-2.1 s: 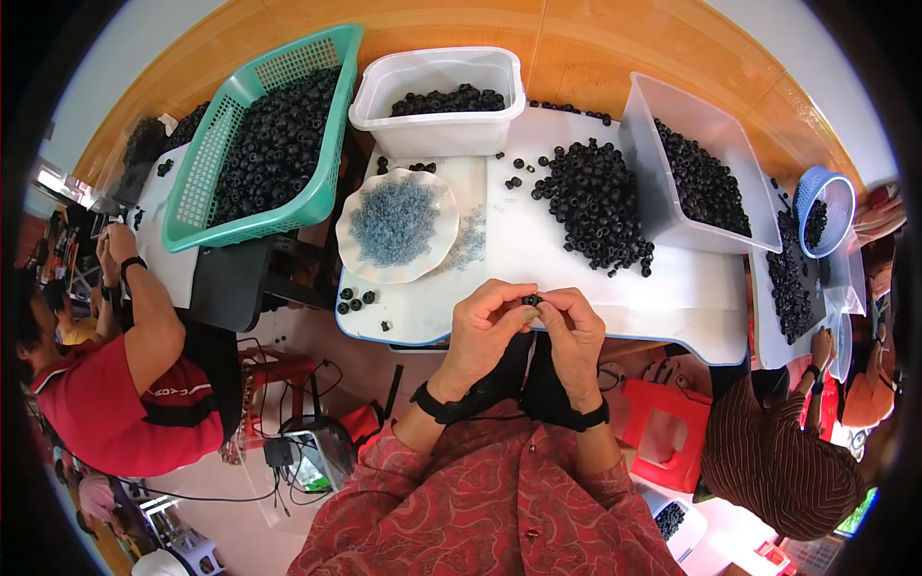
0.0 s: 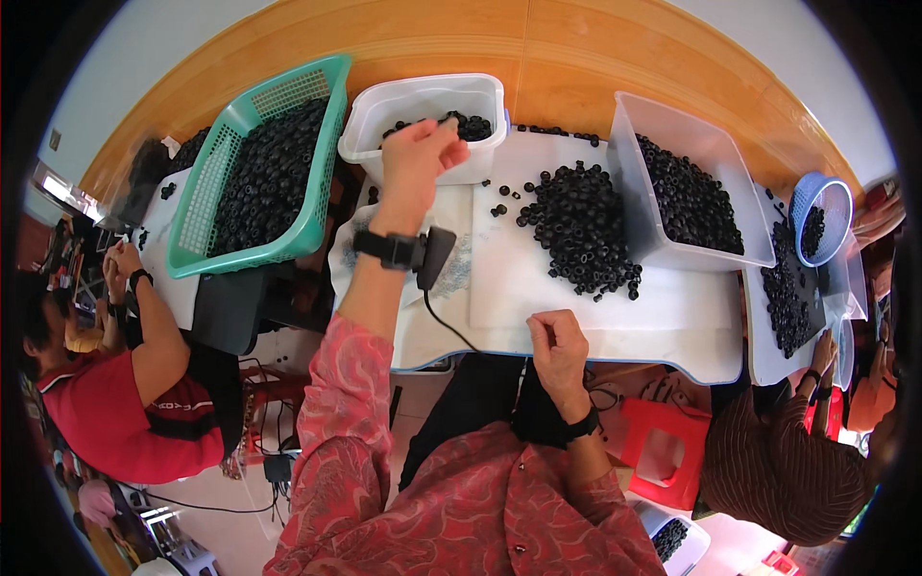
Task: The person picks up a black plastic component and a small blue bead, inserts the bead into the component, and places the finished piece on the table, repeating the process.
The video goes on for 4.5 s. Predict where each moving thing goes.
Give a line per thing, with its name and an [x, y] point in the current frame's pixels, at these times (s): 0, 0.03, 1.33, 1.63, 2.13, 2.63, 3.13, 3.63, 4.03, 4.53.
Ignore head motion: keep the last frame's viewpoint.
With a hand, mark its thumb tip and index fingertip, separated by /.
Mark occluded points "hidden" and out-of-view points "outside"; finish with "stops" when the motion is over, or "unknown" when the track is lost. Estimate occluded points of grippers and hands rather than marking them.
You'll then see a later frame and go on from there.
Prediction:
black plastic component: [501, 209] [501, 209] [481, 253] [472, 291] [474, 306] [474, 309] [477, 314] [480, 321] [478, 325] [472, 316]
left hand: [454, 124]/[458, 127] [463, 133]/[467, 136] [483, 263]/[489, 243] [467, 295]/[475, 276] [464, 309]/[474, 293] [462, 314]/[474, 292] [463, 315]/[475, 301] [471, 322]/[479, 309] [470, 326]/[483, 315] [461, 315]/[475, 302]
right hand: [535, 321]/[540, 321] [535, 321]/[541, 321] [533, 322]/[539, 321] [536, 317]/[537, 313] [521, 281]/[519, 267] [522, 290]/[522, 287] [496, 322]/[498, 320] [493, 325]/[495, 325] [489, 326]/[493, 323] [519, 261]/[505, 242]

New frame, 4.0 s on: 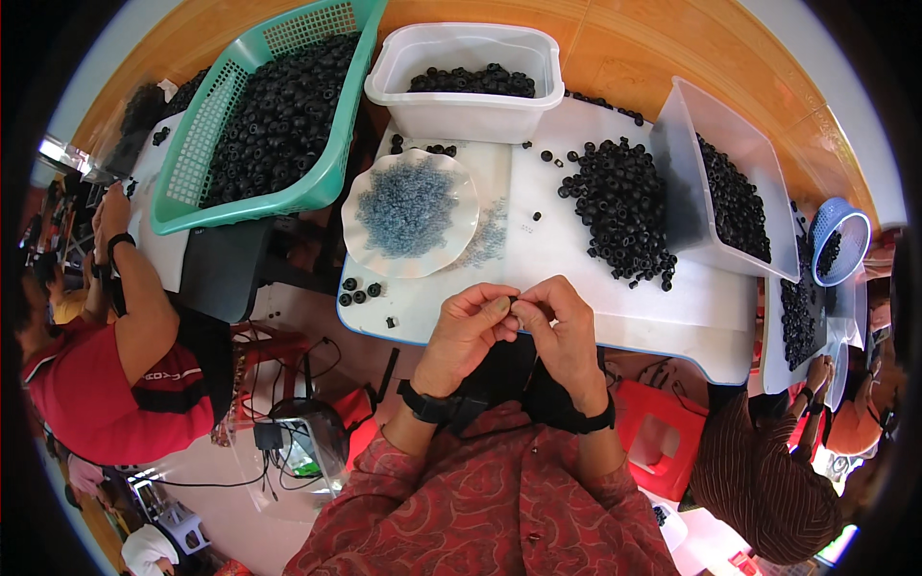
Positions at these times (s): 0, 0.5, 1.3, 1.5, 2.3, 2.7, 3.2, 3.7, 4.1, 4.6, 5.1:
black plastic component: [511, 301] [505, 290] [515, 295] [523, 300] [534, 308] [533, 307] [540, 311] stops
small black plastic insert: [536, 216] [536, 216] [541, 286] [538, 298] [553, 314] [559, 316] [557, 316] [555, 314] [551, 313] stops
left hand: [502, 301]/[515, 290] [492, 289]/[508, 275] [503, 292]/[517, 279] [510, 298]/[526, 285] [522, 306]/[537, 295] [518, 304]/[534, 293] [526, 308]/[542, 297] [529, 310]/[545, 299] stops
right hand: [524, 303]/[529, 301] [557, 235]/[545, 213] [545, 293]/[547, 268] [543, 306]/[547, 282] [558, 321]/[554, 303] [562, 321]/[562, 308] [558, 325]/[560, 311] [555, 324]/[557, 311] [553, 324]/[554, 312] [548, 326]/[552, 315] [551, 328]/[553, 319]

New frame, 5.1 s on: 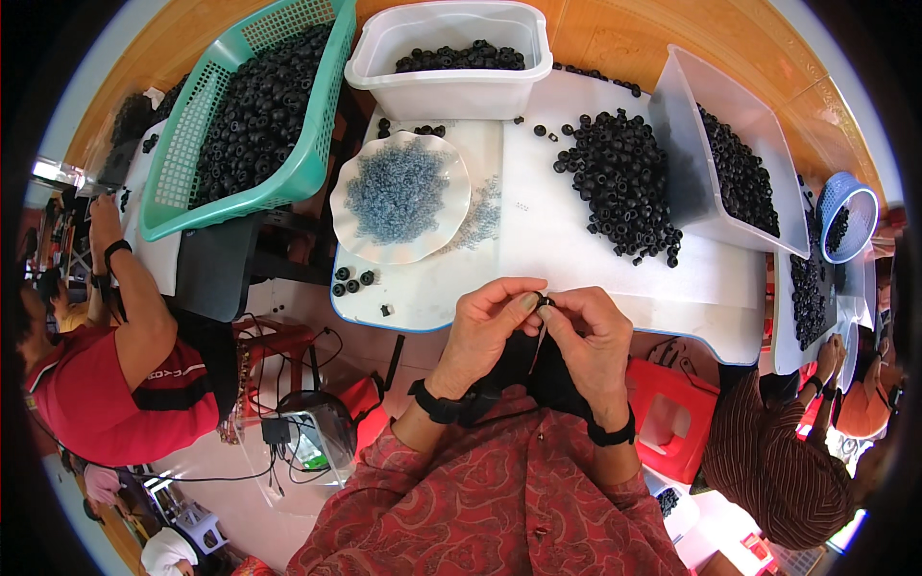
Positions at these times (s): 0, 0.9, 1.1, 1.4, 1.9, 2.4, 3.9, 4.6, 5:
black plastic component: [539, 300] [520, 291] [515, 290] [518, 289] [523, 291] [524, 292] [514, 293] [515, 298] hidden
small black plastic insert: [547, 301] [555, 279] [556, 279] [544, 295] [533, 294] [532, 294] [520, 297] hidden hidden
left hand: [529, 298]/[541, 286] [505, 287]/[525, 276] [502, 287]/[520, 276] [505, 289]/[519, 276] [510, 290]/[523, 277] [511, 292]/[525, 277] [499, 292]/[515, 277] [506, 298]/[516, 287] [519, 279]/[525, 269]
right hand: [550, 310]/[551, 300] [560, 288]/[565, 273] [562, 287]/[565, 274] [549, 306]/[552, 292] [541, 304]/[541, 288] [540, 304]/[538, 287] [525, 304]/[528, 294] [522, 309]/[523, 299] [530, 286]/[529, 278]

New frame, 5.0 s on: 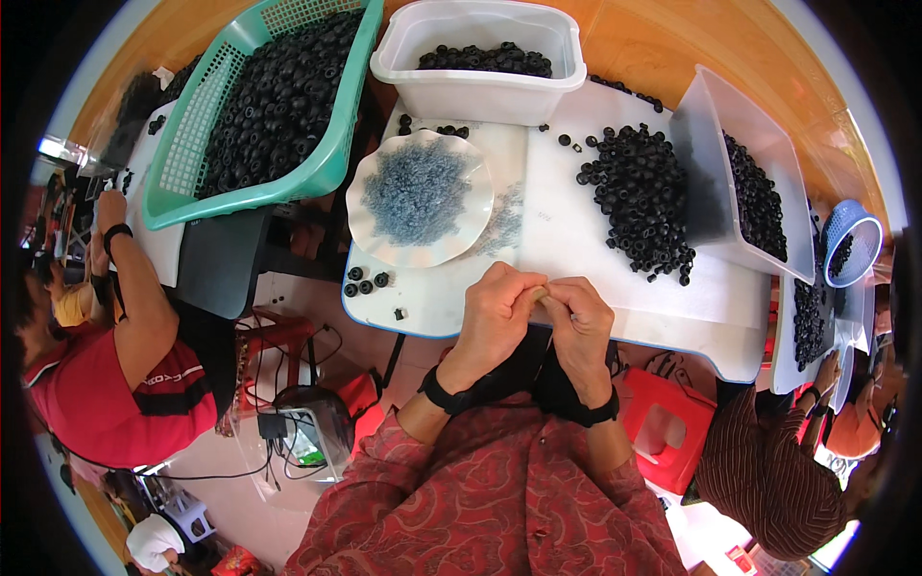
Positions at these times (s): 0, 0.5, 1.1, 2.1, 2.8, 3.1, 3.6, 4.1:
left hand: [536, 289]/[544, 279] [537, 282]/[543, 271] [543, 294]/[553, 275] [554, 306]/[557, 281] [553, 313]/[560, 289] [548, 312]/[556, 288] [547, 312]/[558, 286] [538, 296]/[552, 275]
right hand: [546, 296]/[546, 288] [552, 289]/[552, 283] [564, 295]/[558, 284] [536, 297]/[517, 278] [533, 305]/[515, 287] [533, 302]/[518, 289] [554, 297]/[547, 271] [562, 299]/[565, 269]

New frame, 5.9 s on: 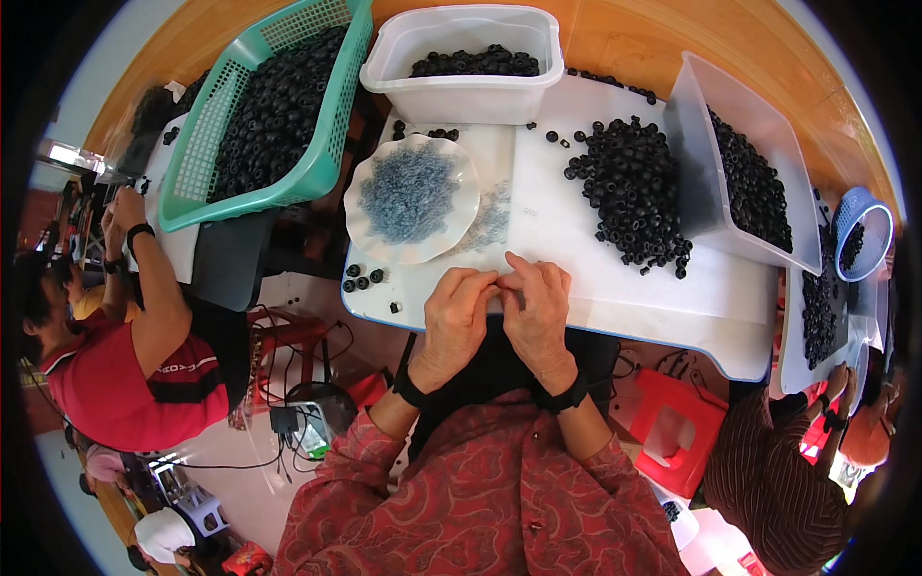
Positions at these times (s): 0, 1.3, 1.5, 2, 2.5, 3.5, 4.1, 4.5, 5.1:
black plastic component: hidden [504, 287] [513, 291] [529, 299] [527, 303] [524, 297] [531, 304] stops
small black plastic insert: hidden [513, 288] [524, 293] [548, 302] [564, 283] [562, 285] [557, 304] [549, 307] [547, 307]
left hand: [490, 288]/[493, 274] [494, 288]/[498, 275] [503, 293]/[511, 277] [513, 298]/[532, 280] [514, 301]/[533, 285] [510, 294]/[529, 278] [515, 303]/[534, 286] stops
right hand: [510, 288]/[509, 255] [518, 293]/[537, 264] [530, 300]/[552, 268] [552, 316]/[582, 279] [569, 292]/[589, 263] [564, 296]/[566, 283] [561, 316]/[561, 297] [554, 320]/[556, 296] [552, 319]/[554, 295]

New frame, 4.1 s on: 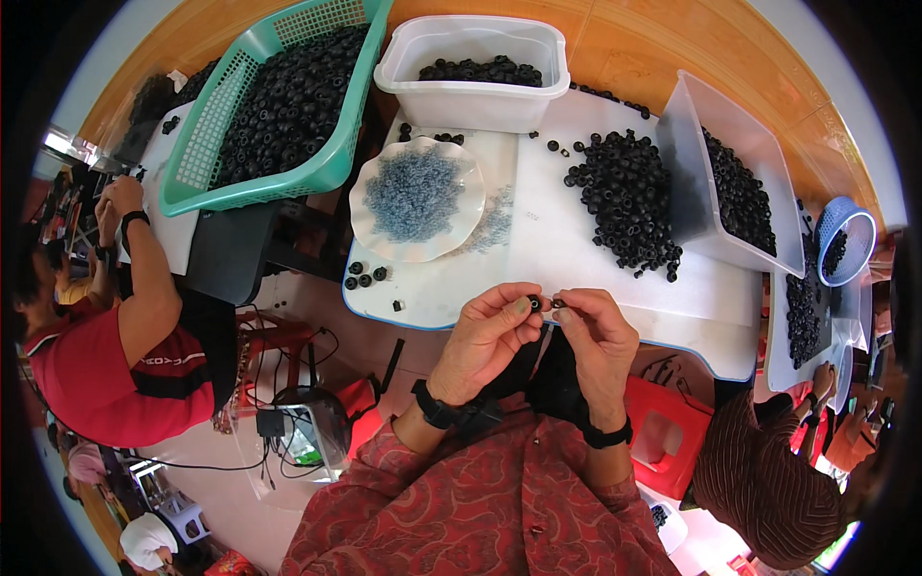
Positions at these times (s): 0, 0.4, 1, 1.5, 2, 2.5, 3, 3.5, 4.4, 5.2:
left hand: [517, 301]/[535, 286] [518, 302]/[533, 287] [520, 304]/[535, 288] [523, 304]/[534, 289] [521, 305]/[535, 293] [520, 313]/[536, 296] [523, 307]/[535, 294] [532, 282]/[540, 270] [532, 286]/[540, 270] [547, 298]/[550, 277]
right hand: [562, 314]/[562, 296] [555, 317]/[559, 294] [553, 317]/[556, 294] [550, 317]/[554, 296] [547, 320]/[554, 297] [547, 319]/[553, 299] [545, 316]/[545, 301] [546, 289]/[545, 281] [548, 289]/[548, 280] [522, 288]/[516, 263]

